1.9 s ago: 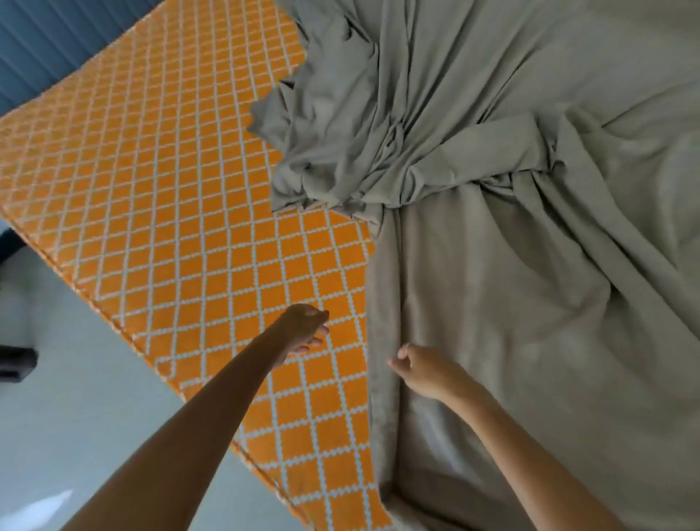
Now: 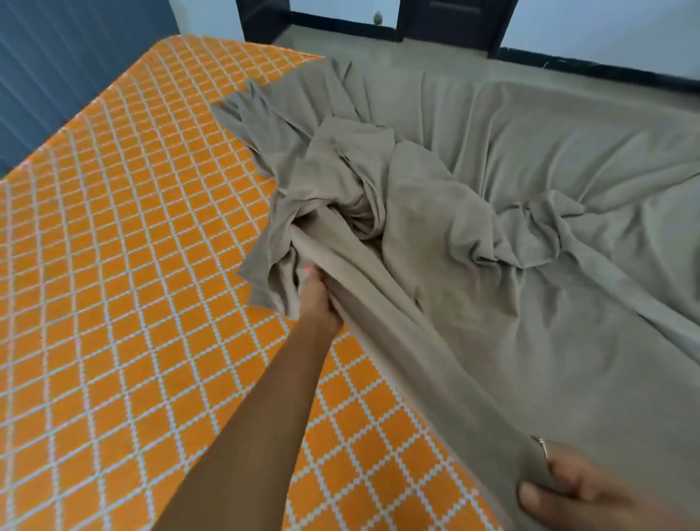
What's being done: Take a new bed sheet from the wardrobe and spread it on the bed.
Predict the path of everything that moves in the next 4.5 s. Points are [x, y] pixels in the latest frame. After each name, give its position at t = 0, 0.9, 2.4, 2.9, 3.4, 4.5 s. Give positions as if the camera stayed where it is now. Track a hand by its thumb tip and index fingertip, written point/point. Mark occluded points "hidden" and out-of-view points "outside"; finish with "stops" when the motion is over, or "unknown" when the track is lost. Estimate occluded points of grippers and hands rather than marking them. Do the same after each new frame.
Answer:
grey-beige bed sheet: hidden [363, 337] [149, 253] [117, 271] [97, 278] [142, 215]

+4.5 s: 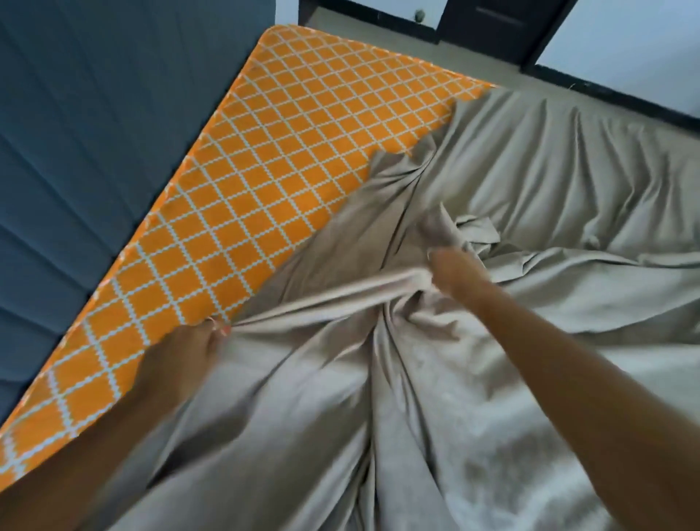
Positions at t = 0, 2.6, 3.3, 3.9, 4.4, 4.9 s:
grey-beige bed sheet: [459, 328] [453, 310] [435, 282] [387, 277] [358, 282] [320, 289]
left hand: [219, 328]/[216, 330] [273, 306]/[264, 291] [268, 349]/[250, 346] [268, 318]/[261, 330] unknown

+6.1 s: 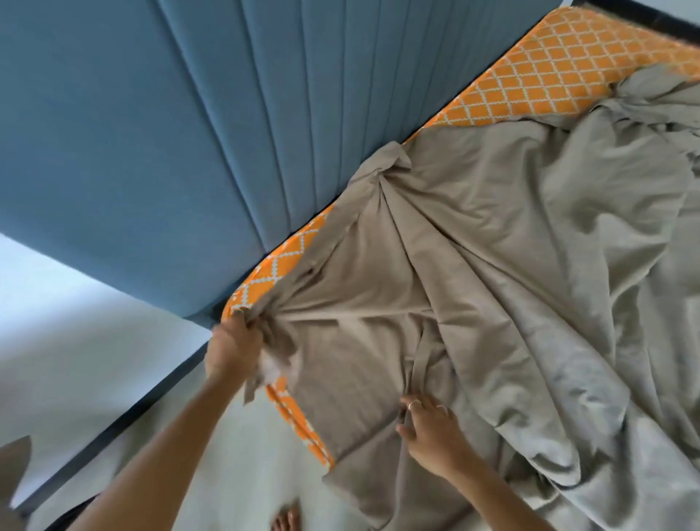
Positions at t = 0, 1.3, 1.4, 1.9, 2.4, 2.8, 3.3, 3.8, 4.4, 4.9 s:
grey-beige bed sheet: [503, 285] [535, 350] [543, 343] [574, 388] [574, 388] [574, 388] [629, 408] [695, 523] outside outside
left hand: [246, 324]/[245, 321] [232, 368]/[223, 338] [272, 383]/[267, 348] outside outside outside outside outside outside outside
right hand: [396, 417]/[396, 393] [335, 496]/[339, 494] [397, 527]/[397, 513] outside outside outside outside outside outside outside

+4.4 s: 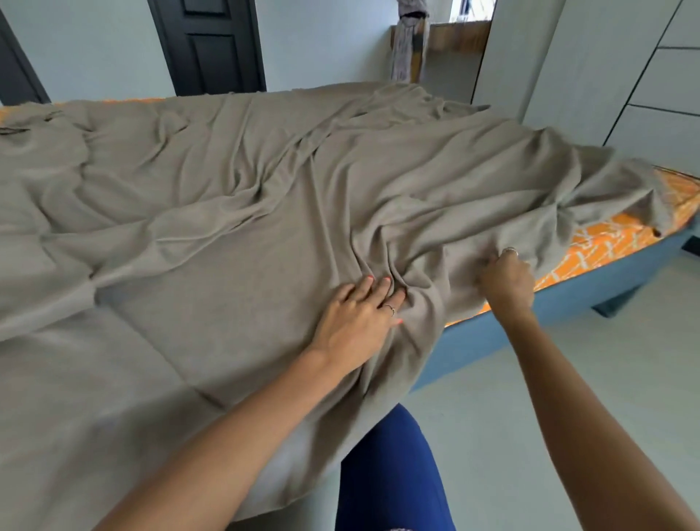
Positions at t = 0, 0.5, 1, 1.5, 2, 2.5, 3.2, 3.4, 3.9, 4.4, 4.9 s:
grey-beige bed sheet: [273, 241] [291, 243] [324, 237] [363, 231] [367, 231] [353, 214] [517, 194] [519, 190] [531, 196] [590, 193] [649, 167]
left hand: [394, 317]/[389, 297] [524, 340]/[510, 332] [440, 335]/[466, 293] [456, 337]/[466, 306] [442, 328]/[470, 301] [449, 335]/[480, 278] [556, 274]/[586, 247] [571, 267]/[591, 241] [573, 256]/[593, 228] [620, 277]/[615, 270] [670, 227]/[662, 196]
right hand: [501, 265]/[506, 264] [675, 332]/[685, 346] [603, 232]/[619, 254] [615, 232]/[619, 238] [609, 274]/[624, 284] [526, 252]/[535, 285] outside [677, 182]/[688, 210] outside/[683, 192] outside outside

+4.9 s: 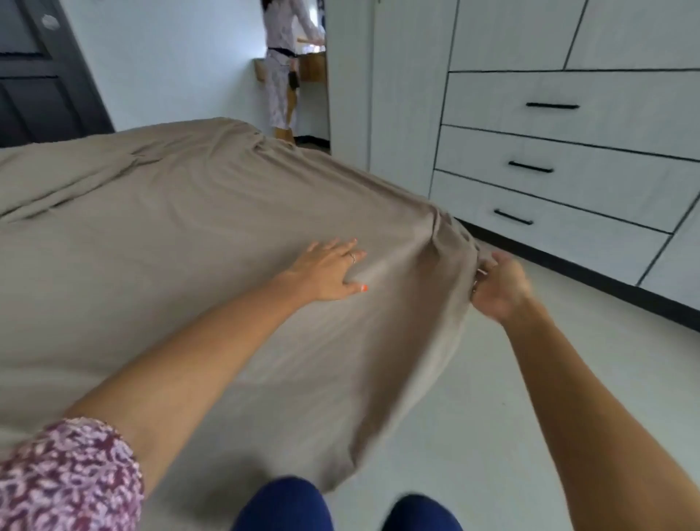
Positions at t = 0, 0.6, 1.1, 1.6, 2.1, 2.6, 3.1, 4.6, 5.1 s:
grey-beige bed sheet: [219, 252] [237, 239] [248, 231] [275, 259] [308, 244] [308, 244] [220, 279] [212, 274] [228, 258]
left hand: [365, 287]/[364, 248] [367, 281]/[361, 248] [367, 280]/[360, 253] [369, 275]/[367, 256] [365, 282]/[367, 253] [376, 293]/[376, 269] [284, 448]/[289, 414] [413, 271]/[403, 249] [269, 327]/[249, 301]

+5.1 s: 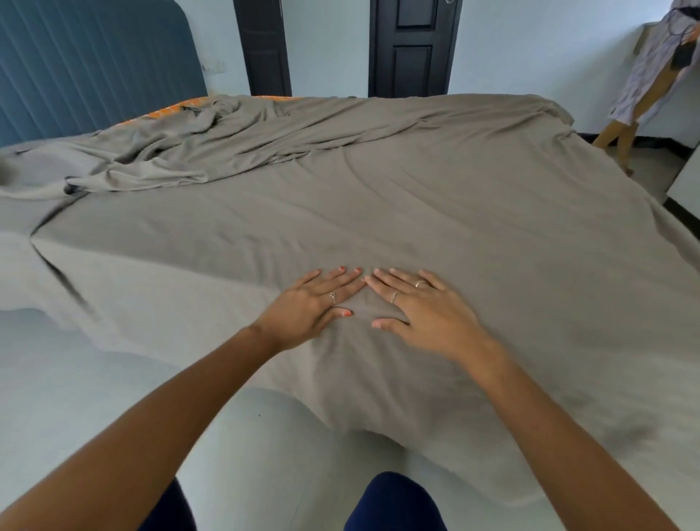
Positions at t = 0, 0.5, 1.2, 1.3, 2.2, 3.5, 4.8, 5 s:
grey-beige bed sheet: [361, 230] [361, 230] [205, 221] [198, 215] [127, 202] [68, 210] outside outside
left hand: [350, 309]/[360, 278] [302, 327]/[316, 290] [96, 241]/[105, 260] [82, 248]/[97, 266] outside/[7, 267] outside outside outside
right hand: [372, 320]/[370, 278] [351, 321]/[353, 299] [195, 280]/[181, 280] [184, 291]/[173, 289] [35, 243]/[45, 234] outside/[5, 170] outside outside

